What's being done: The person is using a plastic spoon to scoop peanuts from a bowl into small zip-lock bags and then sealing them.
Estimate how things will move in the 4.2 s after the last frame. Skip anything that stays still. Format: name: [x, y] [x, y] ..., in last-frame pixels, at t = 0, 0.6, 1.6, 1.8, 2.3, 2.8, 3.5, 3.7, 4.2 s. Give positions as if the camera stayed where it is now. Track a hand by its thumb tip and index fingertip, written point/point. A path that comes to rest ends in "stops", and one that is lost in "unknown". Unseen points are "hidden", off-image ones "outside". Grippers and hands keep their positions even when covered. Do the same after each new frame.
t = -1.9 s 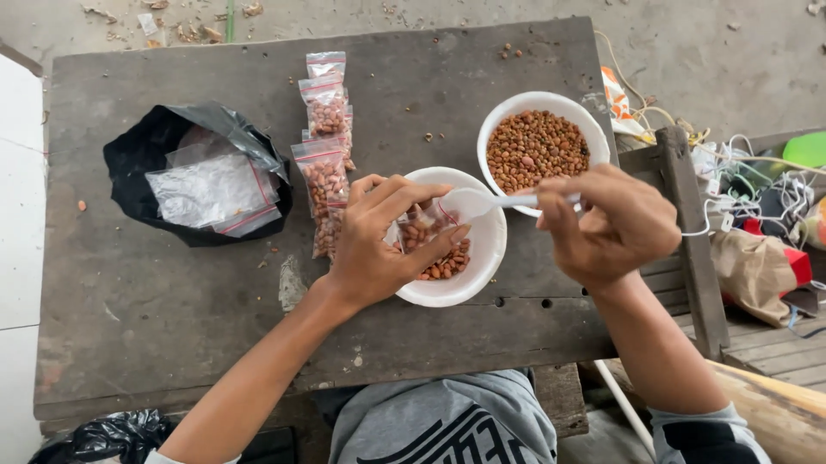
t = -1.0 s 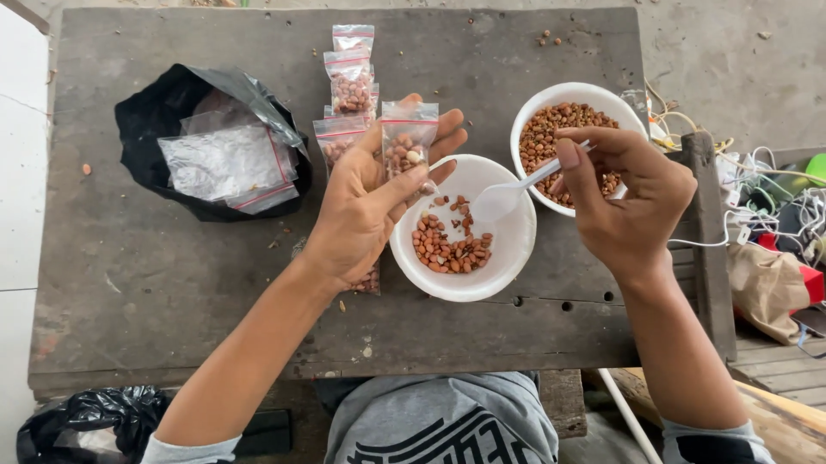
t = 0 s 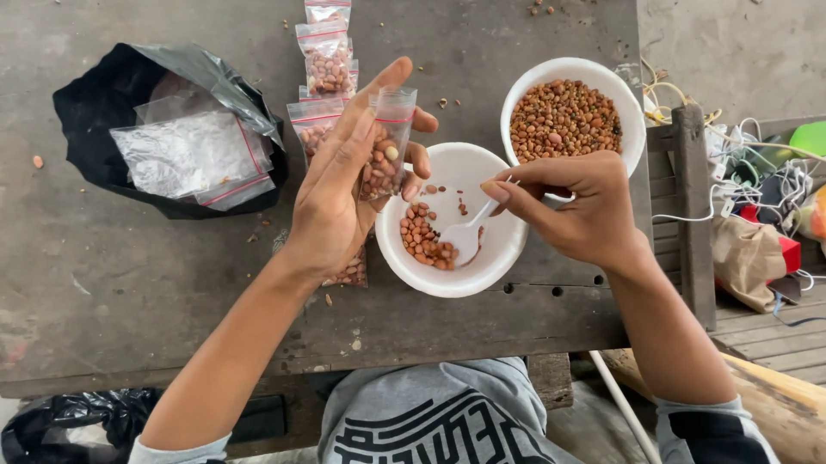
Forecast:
white plastic spoon: [480, 217] [582, 165] [552, 216] [576, 180] [522, 170] [510, 171] [484, 216] [481, 224] [526, 190]
small zip-lock bag of peanuts: [385, 147] [416, 181] [446, 213] [442, 208] [378, 144] [409, 134] [427, 185] [428, 189] [432, 193]
left hand: [373, 124]/[405, 66] [454, 187]/[437, 113] [482, 227]/[476, 176] [477, 222]/[468, 170] [357, 107]/[424, 97] [399, 137]/[423, 93] [464, 196]/[457, 145] [465, 197]/[458, 148] [468, 205]/[457, 151]
right hand: [491, 187]/[490, 188] [651, 93]/[616, 115] [609, 252]/[606, 223] [678, 197]/[657, 171] [501, 170]/[512, 155] [523, 153]/[520, 155] [483, 206]/[486, 219] [483, 211]/[482, 222] [539, 152]/[545, 189]

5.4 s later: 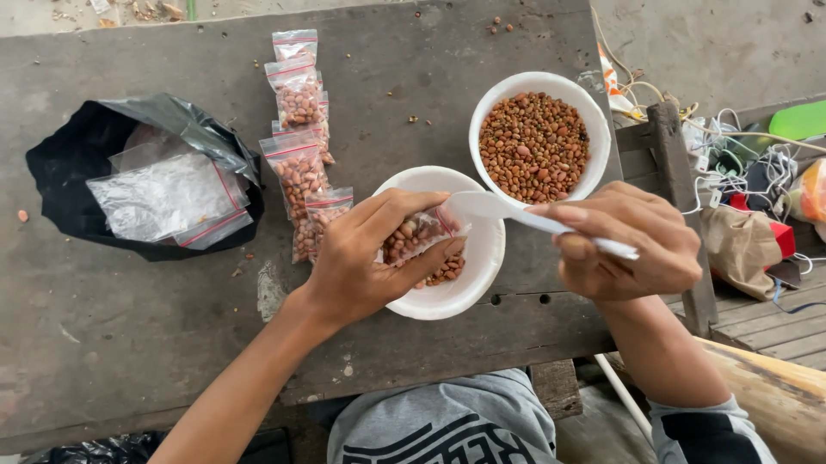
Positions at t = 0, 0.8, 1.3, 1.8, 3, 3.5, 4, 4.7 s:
white plastic spoon: [532, 219] [542, 186] [532, 193] [491, 205] [506, 207] [556, 179] [529, 243] [545, 206]
small zip-lock bag of peanuts: [418, 232] [340, 164] [351, 176] [377, 182] [410, 225] [427, 242] [418, 247] [368, 173]
left hand: [453, 246]/[440, 201] [362, 184]/[367, 127] [296, 146]/[386, 117] [358, 186]/[403, 130] [451, 238]/[425, 168] [471, 261]/[450, 189] [465, 259]/[452, 198] [386, 201]/[374, 112]
right hand: [575, 231]/[555, 209] [589, 163]/[573, 145] [567, 162]/[554, 148] [464, 204]/[479, 213] [525, 159]/[513, 172] [602, 137]/[573, 153] [589, 266]/[561, 235] [603, 201]/[576, 179]

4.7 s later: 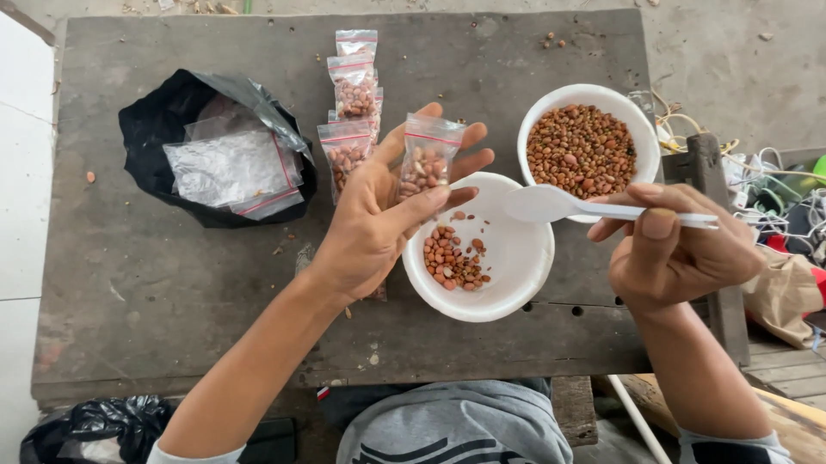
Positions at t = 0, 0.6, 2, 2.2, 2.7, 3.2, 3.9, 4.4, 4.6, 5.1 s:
white plastic spoon: [596, 209] [536, 203] [605, 188] [620, 181] [592, 201] [637, 195] [500, 201] [484, 237] [488, 243] [541, 213]
small zip-lock bag of peanuts: [427, 160] [437, 173] [473, 217] [484, 235] [478, 230] [458, 192] [424, 153] [421, 155] [423, 157] [435, 167]
left hand: [444, 187]/[439, 103] [442, 174]/[475, 143] [501, 239]/[491, 193] [514, 256]/[502, 210] [510, 252]/[499, 208] [476, 201]/[481, 169] [436, 165]/[464, 149] [428, 160]/[458, 153] [449, 174]/[461, 160] [459, 182]/[477, 155]
right hand: [660, 206]/[630, 186] [544, 195]/[559, 190] [656, 129]/[617, 163] [679, 124]/[634, 154] [649, 181]/[614, 190] [726, 206]/[693, 185] [512, 195]/[513, 193] [492, 230]/[496, 234] [493, 233]/[503, 238] [570, 171]/[558, 191]

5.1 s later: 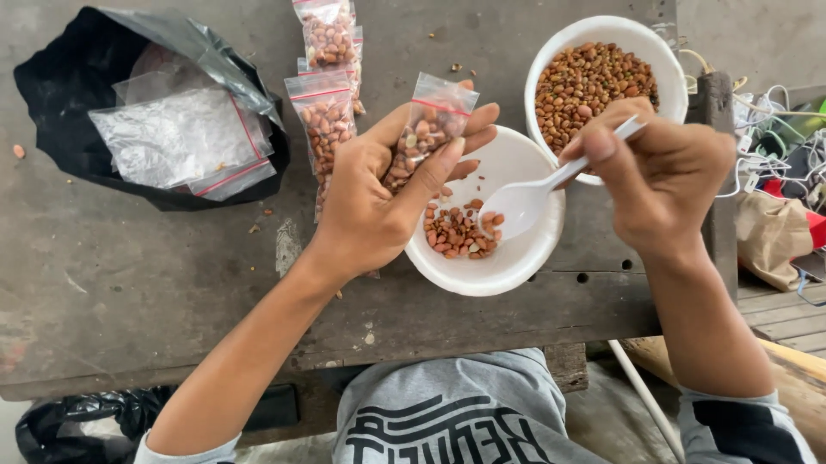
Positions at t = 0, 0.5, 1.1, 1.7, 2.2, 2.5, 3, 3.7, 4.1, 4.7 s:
white plastic spoon: [552, 180] [647, 120] [633, 142] [602, 187] [649, 136] [593, 163] [593, 179] [535, 184] [499, 219] [596, 159]
small zip-lock bag of peanuts: [429, 133] [466, 154] [479, 201] [481, 200] [458, 152] [412, 124] [396, 126] [424, 135] [431, 134] [450, 128]
left hand: [459, 152]/[480, 116] [456, 158]/[494, 126] [512, 216]/[508, 152] [510, 215]/[509, 150] [482, 174]/[483, 106] [396, 107]/[453, 89] [347, 83]/[453, 75] [395, 121]/[459, 114] [402, 122]/[462, 99] [453, 148]/[464, 92]
right hand: [590, 130]/[572, 153] [731, 61]/[681, 111] [726, 85]/[664, 112] [666, 203]/[619, 179] [739, 129]/[684, 115] [640, 135]/[616, 159] [638, 137]/[616, 172] [520, 162]/[539, 184] [506, 200]/[502, 210] [655, 94]/[612, 109]

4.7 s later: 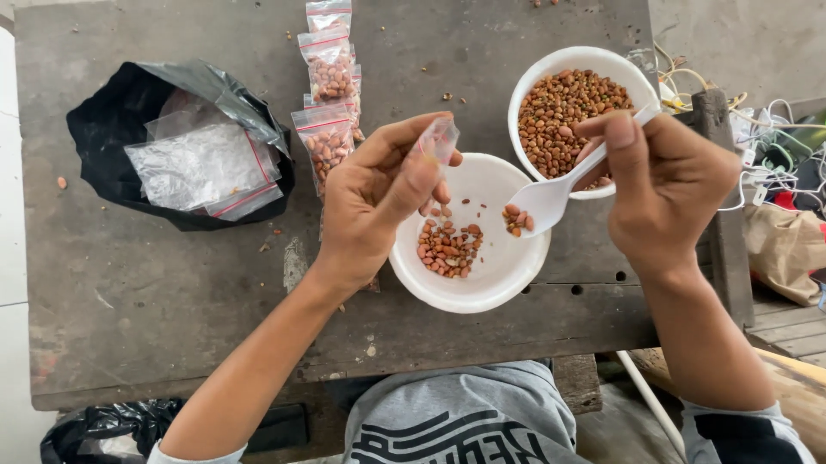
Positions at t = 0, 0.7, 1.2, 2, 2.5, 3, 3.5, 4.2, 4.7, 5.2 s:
white plastic spoon: [570, 178] [588, 174] [573, 233] [559, 217] [504, 256] [482, 237] [489, 282] [517, 257] [483, 271] [445, 205]
small zip-lock bag of peanuts: [432, 155] [469, 223] [463, 225] [413, 170] [398, 159] [395, 155] [409, 160] [413, 255] [407, 209] [370, 163]
left hand: [434, 172]/[444, 123] [505, 249]/[494, 185] [504, 249]/[496, 186] [390, 159]/[455, 139] [426, 175]/[453, 134] [417, 168]/[441, 110] [425, 182]/[459, 128] [450, 267]/[427, 307] [397, 173]/[470, 207] [306, 118]/[435, 114]
right hand: [615, 119]/[583, 133] [656, 119]/[609, 128] [636, 244]/[605, 223] [611, 184]/[582, 205] [494, 249]/[497, 250] [463, 228]/[500, 247] [491, 288]/[480, 273] [529, 250]/[517, 243] [487, 276]/[485, 267] [440, 351]/[434, 269]

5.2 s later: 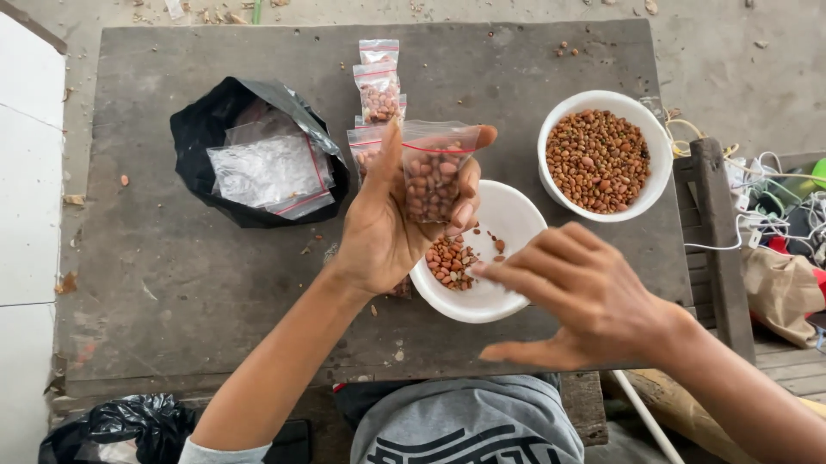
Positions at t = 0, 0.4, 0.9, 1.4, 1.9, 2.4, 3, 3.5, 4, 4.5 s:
small zip-lock bag of peanuts: [435, 171] [425, 141] [439, 157] [556, 340] [544, 319] [547, 307] [545, 311] [543, 303] [549, 280] [542, 293]
white bowl with a few peanuts: [479, 251] [475, 220] [478, 162] stops
left hand: [390, 130]/[492, 134] [452, 164]/[469, 94] [458, 166]/[482, 103] [567, 352]/[595, 317] [542, 323]/[544, 298] [522, 307]/[530, 297] [526, 311]/[536, 299] [526, 304]/[534, 293] [505, 278]/[517, 266] [547, 324]/[526, 258]
right hand: [478, 350]/[479, 271] [485, 274]/[471, 265] [487, 251]/[485, 190] [555, 361]/[544, 337] [547, 325]/[538, 299] [563, 315]/[555, 290] [563, 307]/[553, 292] [562, 299]/[556, 293] [576, 280]/[577, 273] [568, 280]/[561, 284]

